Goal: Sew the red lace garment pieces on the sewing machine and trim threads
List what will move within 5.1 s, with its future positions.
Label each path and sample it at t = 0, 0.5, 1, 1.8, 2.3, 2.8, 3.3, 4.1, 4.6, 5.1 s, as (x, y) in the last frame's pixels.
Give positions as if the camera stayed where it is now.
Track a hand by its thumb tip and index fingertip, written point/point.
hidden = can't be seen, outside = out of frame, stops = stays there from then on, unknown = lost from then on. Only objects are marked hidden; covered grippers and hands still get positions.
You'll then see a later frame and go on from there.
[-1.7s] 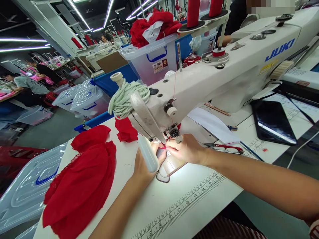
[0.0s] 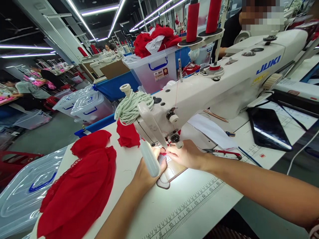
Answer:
red lace garment piece: (164, 152) (168, 150) (164, 152) (168, 150) (168, 150) (169, 148) stops
left hand: (163, 157)/(166, 154) (161, 157)/(169, 159) (160, 166)/(169, 154) (159, 169)/(170, 156) (160, 165)/(170, 152) (162, 169)/(169, 156) (160, 168)/(169, 155) (169, 173)/(169, 158) (166, 170)/(169, 157) (158, 156)/(166, 154)
right hand: (170, 151)/(171, 156) (180, 149)/(179, 156) (182, 152)/(181, 157) (184, 152)/(181, 157) (181, 152)/(181, 158) (182, 152)/(183, 159) (184, 152)/(184, 159) (183, 154)/(182, 159) stops

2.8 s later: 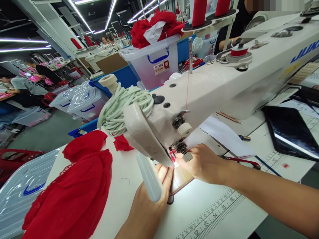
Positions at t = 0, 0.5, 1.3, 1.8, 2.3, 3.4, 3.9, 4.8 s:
left hand: (164, 180)/(173, 165) (162, 180)/(172, 164) (172, 185)/(172, 166) (170, 184)/(173, 166) (159, 165)/(169, 161) (163, 172)/(173, 163) (168, 168)/(173, 161) (172, 160)/(174, 161)
right hand: (188, 160)/(189, 168) (189, 159)/(189, 167) (189, 161)/(187, 167) (190, 162)/(188, 167) (192, 161)/(185, 166) (189, 153)/(183, 157) (181, 150)/(179, 153) (180, 152)/(182, 155)

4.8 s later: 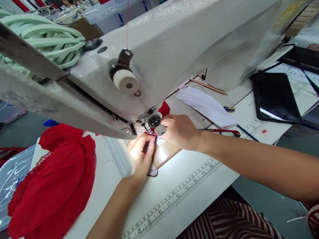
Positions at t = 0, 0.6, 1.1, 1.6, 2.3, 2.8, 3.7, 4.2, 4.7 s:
left hand: (153, 139)/(156, 140) (150, 138)/(153, 140) (152, 140)/(155, 140) (151, 140)/(155, 141) (150, 141)/(153, 145) (149, 143)/(153, 147) (146, 157)/(155, 144) (142, 157)/(154, 143) (142, 155)/(154, 143)
right hand: (163, 130)/(165, 134) (162, 131)/(164, 133) (161, 130)/(159, 132) (160, 132)/(159, 135) (160, 131)/(164, 137) (163, 131)/(168, 140) stops

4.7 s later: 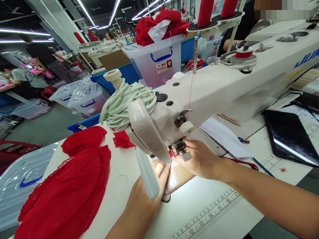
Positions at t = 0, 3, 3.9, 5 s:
red lace garment piece: (172, 153) (155, 152) (124, 205) (136, 200)
left hand: (160, 174)/(171, 163) (146, 151)/(142, 158) (158, 202)/(150, 202) (151, 188)/(149, 201)
right hand: (178, 155)/(184, 163) (179, 151)/(176, 158) (158, 206)/(166, 202) (170, 196)/(177, 208)

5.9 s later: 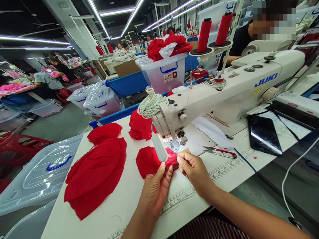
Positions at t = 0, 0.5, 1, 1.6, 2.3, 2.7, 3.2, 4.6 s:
red-handled thread snips: (221, 151) (221, 151) (215, 150) (214, 160) (182, 163) (184, 160) (187, 166) (189, 158)
left hand: (165, 163)/(164, 167) (170, 163)/(170, 165) (172, 163)/(172, 165) (174, 162)/(174, 162) (174, 162)/(173, 161) (175, 163)/(175, 161) (174, 164)/(173, 164) (169, 169)/(167, 176)
right hand: (178, 157)/(182, 169) (179, 164)/(174, 163) (211, 149)/(210, 148) (212, 159)/(210, 161) (183, 164)/(181, 157) (187, 161)/(183, 157) (187, 169)/(183, 163) (180, 161)/(179, 158)

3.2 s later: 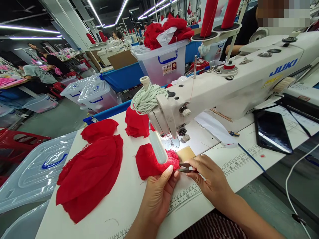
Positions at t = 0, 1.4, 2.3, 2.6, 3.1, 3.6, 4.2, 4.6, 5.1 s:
red lace garment piece: (156, 162) (158, 161) (165, 165) (163, 166) (164, 165) (164, 167) (176, 208) (179, 193) (179, 183)
red-handled thread snips: (189, 169) (192, 160) (189, 167) (184, 172) (181, 174) (192, 183) (205, 191) (194, 180) (188, 164)
left hand: (174, 166)/(173, 165) (169, 172)/(167, 179) (164, 165)/(163, 175) (165, 165)/(166, 174) (168, 163)/(167, 174) unknown
right hand: (189, 172)/(184, 165) (181, 162)/(180, 158) (181, 167)/(179, 160) (185, 172)/(180, 162) (183, 172)/(182, 174) (193, 179)/(185, 177) (186, 186)/(180, 193) (181, 171)/(178, 178) (183, 162)/(182, 164)

